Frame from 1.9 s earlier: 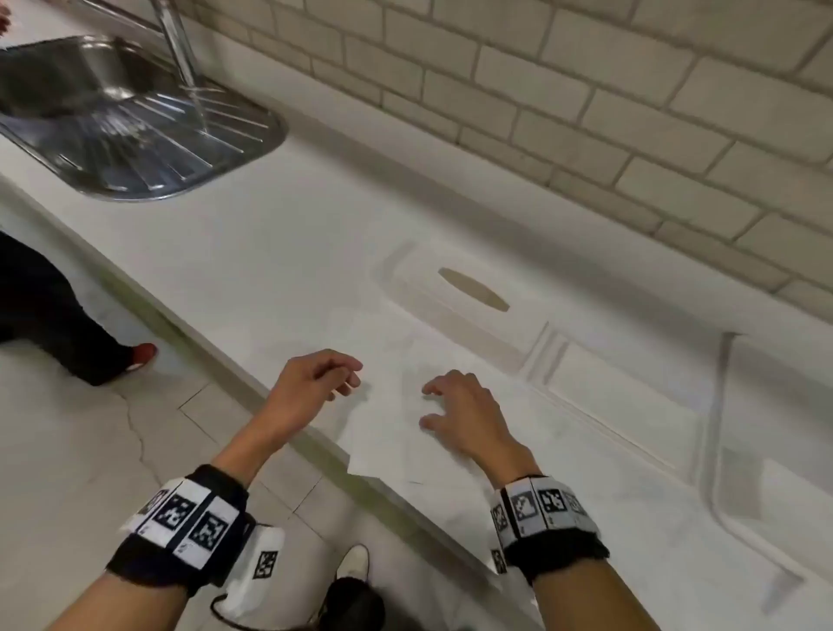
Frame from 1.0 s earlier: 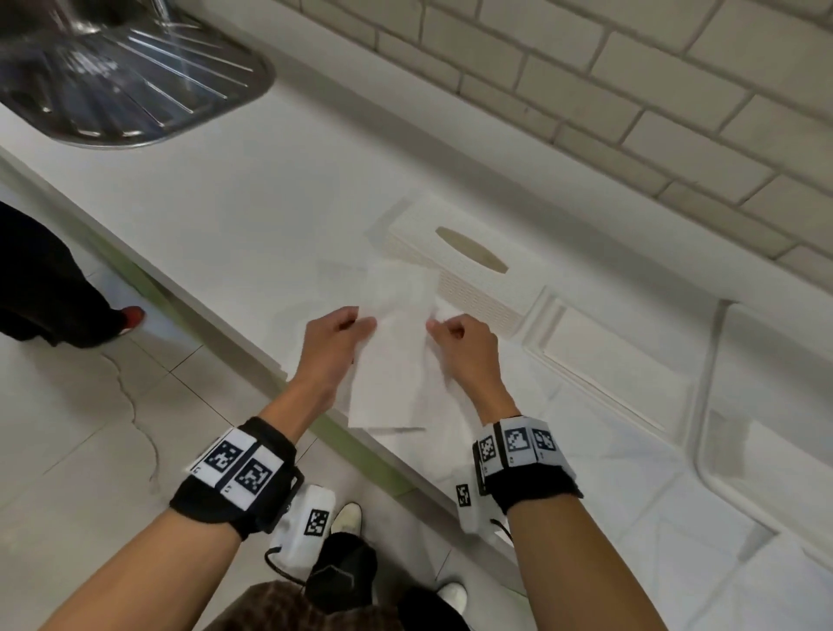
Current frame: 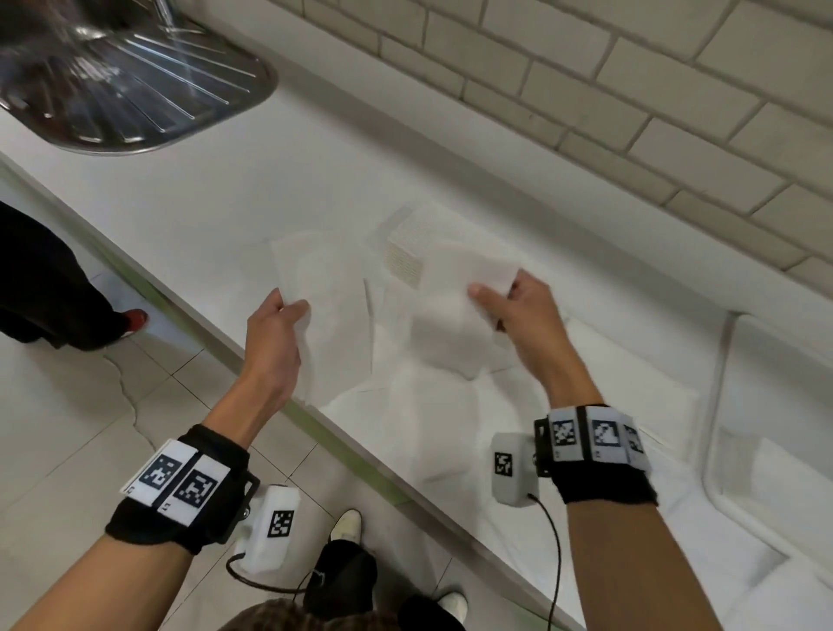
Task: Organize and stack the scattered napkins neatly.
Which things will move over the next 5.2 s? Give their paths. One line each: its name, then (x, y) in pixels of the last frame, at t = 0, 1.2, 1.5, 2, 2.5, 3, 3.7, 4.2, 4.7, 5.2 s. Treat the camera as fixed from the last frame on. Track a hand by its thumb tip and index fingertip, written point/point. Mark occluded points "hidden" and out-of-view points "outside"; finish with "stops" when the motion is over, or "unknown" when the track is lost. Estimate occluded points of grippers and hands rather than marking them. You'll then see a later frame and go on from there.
stack of white napkins: (328, 319) (352, 346) (350, 326) (409, 330) (358, 330) (370, 323) (421, 310) (433, 300) (436, 315) (448, 340)
left hand: (307, 307)/(317, 287) (344, 327)/(350, 317) (337, 305)/(343, 292) (377, 267)/(413, 275) (348, 309)/(352, 300) (360, 300)/(366, 285) (412, 297)/(412, 279) (424, 316)/(418, 283) (421, 316)/(413, 288) (445, 329)/(443, 322)
right hand: (469, 287)/(474, 267) (454, 351)/(461, 338) (472, 327)/(471, 318) (426, 273)/(426, 270) (424, 366)/(454, 342) (509, 303)/(497, 261) (431, 297)/(456, 255) (431, 319)/(436, 293) (439, 312)/(441, 292) (463, 319)/(465, 320)

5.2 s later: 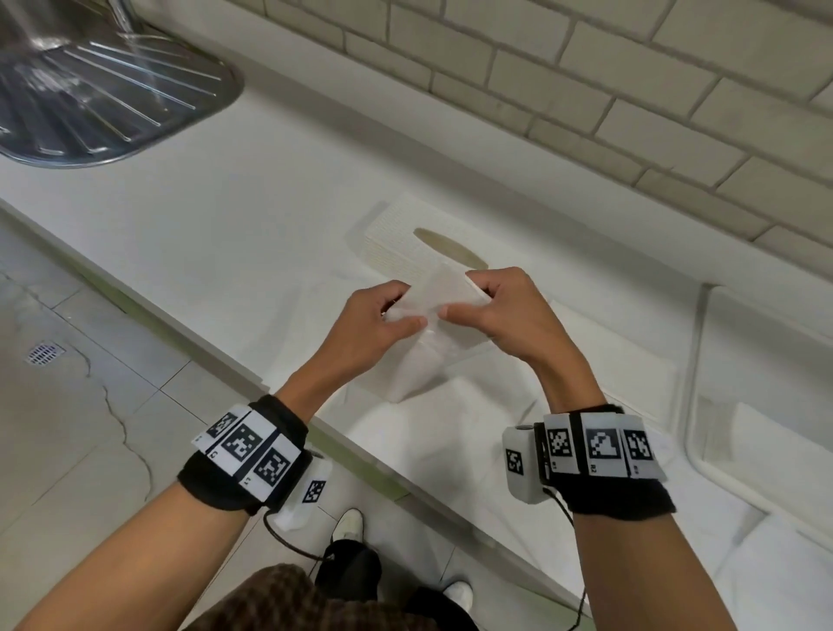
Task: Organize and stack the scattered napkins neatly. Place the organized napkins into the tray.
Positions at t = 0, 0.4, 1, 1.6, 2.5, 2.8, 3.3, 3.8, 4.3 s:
stack of white napkins: (427, 328) (427, 323) (415, 344) (412, 344) (618, 351) (608, 355) (614, 359) stops
left hand: (424, 318)/(421, 311) (388, 326)/(388, 304) (372, 343)/(375, 322) (359, 350)/(363, 327) (572, 322)/(569, 308) (561, 326)/(557, 315) (553, 318)/(552, 289) (320, 310)/(324, 296) (328, 304)/(313, 282)
right hand: (440, 306)/(441, 307) (473, 316)/(475, 302) (460, 355)/(457, 338) (462, 360)/(461, 341) (671, 368)/(691, 359) (658, 375)/(675, 366) (660, 354)/(678, 343) (364, 308)/(385, 297) (369, 314)/(378, 293)

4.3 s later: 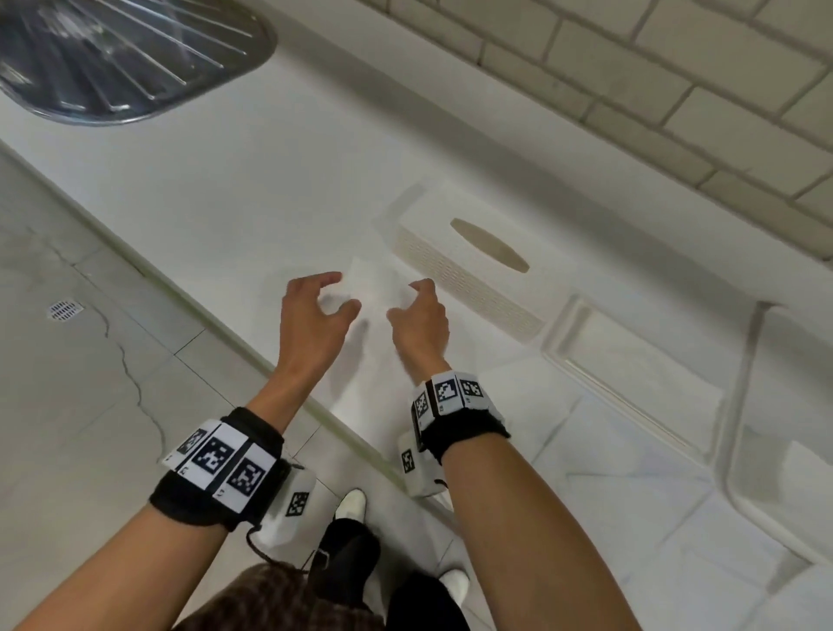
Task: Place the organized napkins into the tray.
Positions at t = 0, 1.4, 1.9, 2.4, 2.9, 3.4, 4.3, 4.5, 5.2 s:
stack of white napkins: (371, 325) (423, 307) (539, 360) (555, 372) (549, 361) (565, 405) (533, 357) (581, 398) (595, 375)
left hand: (355, 299)/(340, 272) (400, 277)/(409, 271) (496, 291)/(507, 301) (530, 325)/(539, 318) (522, 320)/(533, 308) (547, 350)/(556, 338) (507, 332)/(514, 319) (533, 339)/(552, 329) (563, 358)/(558, 326)
right hand: (396, 310)/(407, 287) (486, 384)/(464, 368) (550, 312)/(546, 291) (606, 427)/(615, 408) (600, 418)/(602, 408) (588, 329)/(591, 314) (551, 423)/(559, 423) (602, 352)/(600, 337) (574, 365)/(583, 336)

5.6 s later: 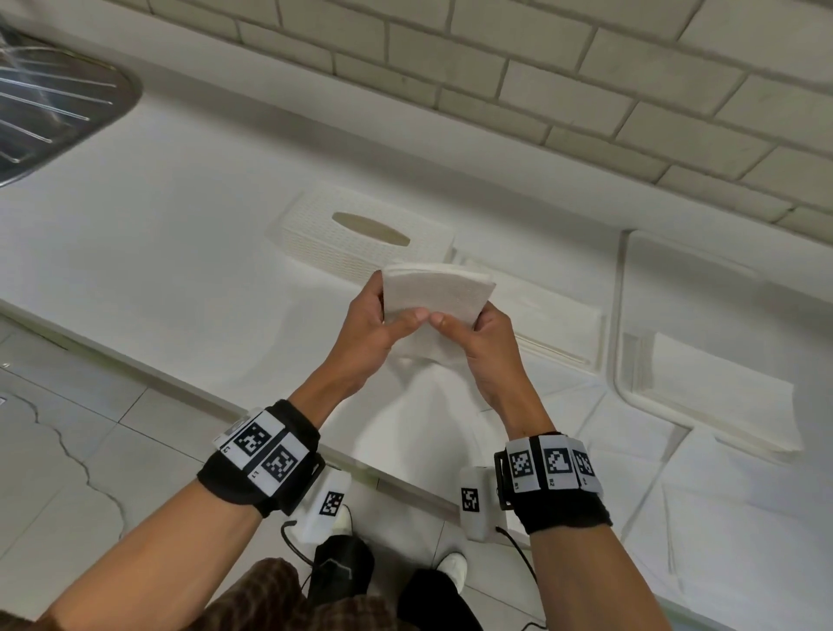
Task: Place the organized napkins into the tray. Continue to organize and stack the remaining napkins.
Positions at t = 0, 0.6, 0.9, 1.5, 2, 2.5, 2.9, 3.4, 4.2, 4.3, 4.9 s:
stack of white napkins: (433, 307) (437, 321) (438, 339) (426, 330) (426, 335) (428, 334) (448, 335) (584, 285) (594, 309) stops
stack of white napkins: hidden hidden hidden hidden hidden hidden hidden hidden hidden (510, 412) (486, 366)
left hand: (426, 309)/(414, 278) (416, 312)/(414, 294) (429, 325)/(430, 310) (381, 329)/(382, 310) (370, 335)/(374, 318) (365, 329)/(369, 313) (361, 319)/(367, 319) (487, 267)/(484, 257) (487, 273)/(480, 249) (481, 280)/(476, 260) (450, 319)/(456, 317)
right hand: (432, 316)/(437, 292) (446, 310)/(449, 293) (467, 319)/(465, 314) (460, 351)/(465, 334) (460, 361)/(460, 344) (469, 360)/(465, 342) (479, 358)/(475, 352) (599, 315)/(613, 303) (552, 373)/(555, 343) (526, 427)/(515, 381) (519, 372)/(524, 364)

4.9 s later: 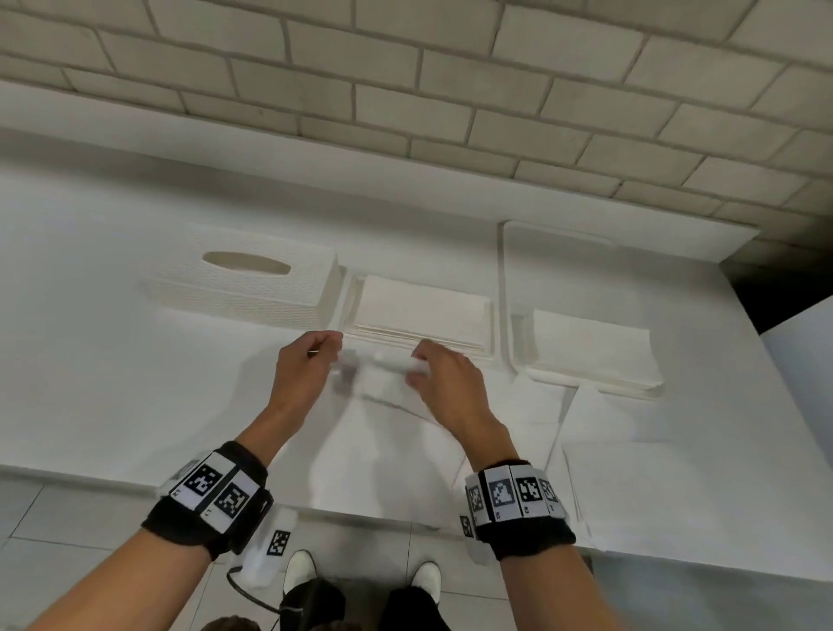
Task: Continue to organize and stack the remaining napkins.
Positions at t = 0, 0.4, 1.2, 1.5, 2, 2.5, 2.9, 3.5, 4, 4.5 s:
stack of white napkins: (380, 375) (435, 361) (415, 382) (450, 384) (440, 384) (447, 379) (487, 357) (447, 353) (427, 364) (407, 369)
left hand: (336, 337)/(342, 334) (429, 354)/(432, 349) (411, 362)/(424, 348) (443, 345)/(457, 344) (436, 359)/(441, 348) (439, 366)/(447, 346) (472, 345)/(487, 337) (436, 345)/(440, 324) (428, 359)/(418, 330) (405, 363)/(407, 354)
right hand: (411, 373)/(414, 365) (478, 333)/(475, 340) (503, 402)/(508, 389) (490, 357)/(489, 349) (514, 452)/(499, 413) (510, 401)/(519, 396) (528, 329)/(542, 330) (448, 347)/(458, 323) (431, 357)/(435, 337) (436, 352)/(434, 350)

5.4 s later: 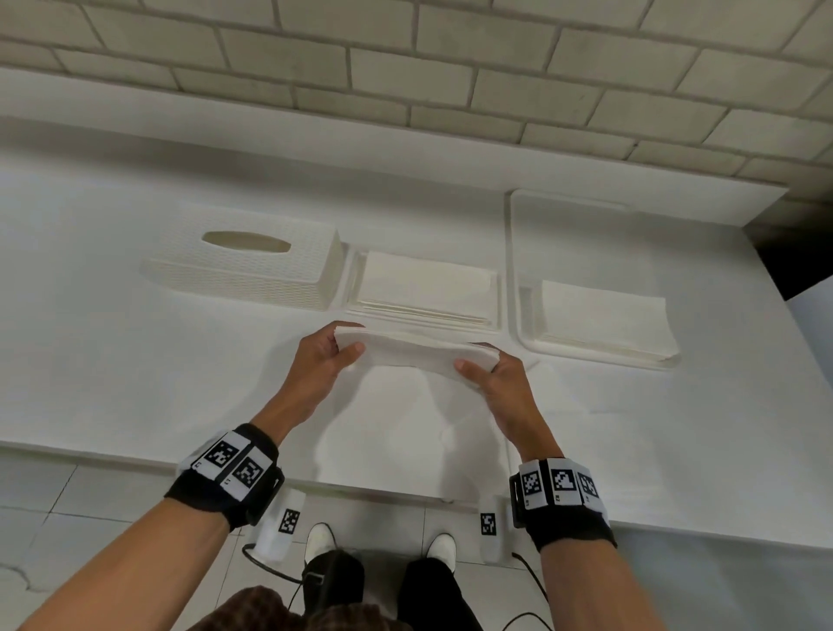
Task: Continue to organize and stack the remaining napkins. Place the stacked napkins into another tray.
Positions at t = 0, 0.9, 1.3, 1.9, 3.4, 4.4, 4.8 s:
stack of white napkins: (415, 353) (418, 340) (434, 256) (440, 277) stops
stack of white napkins: hidden hidden hidden hidden (488, 356) (475, 346) (451, 328)
left hand: (361, 347)/(366, 331) (361, 332)/(354, 343) (379, 263)/(379, 256) (398, 259)/(378, 230) (488, 342)/(486, 334) (470, 319)/(480, 312) (446, 325)/(449, 303)
right hand: (457, 362)/(456, 346) (474, 353)/(469, 340) (482, 269)/(496, 256) (509, 288)/(521, 276) (547, 415)/(575, 404) (496, 306)/(520, 293) (465, 330)/(462, 312)

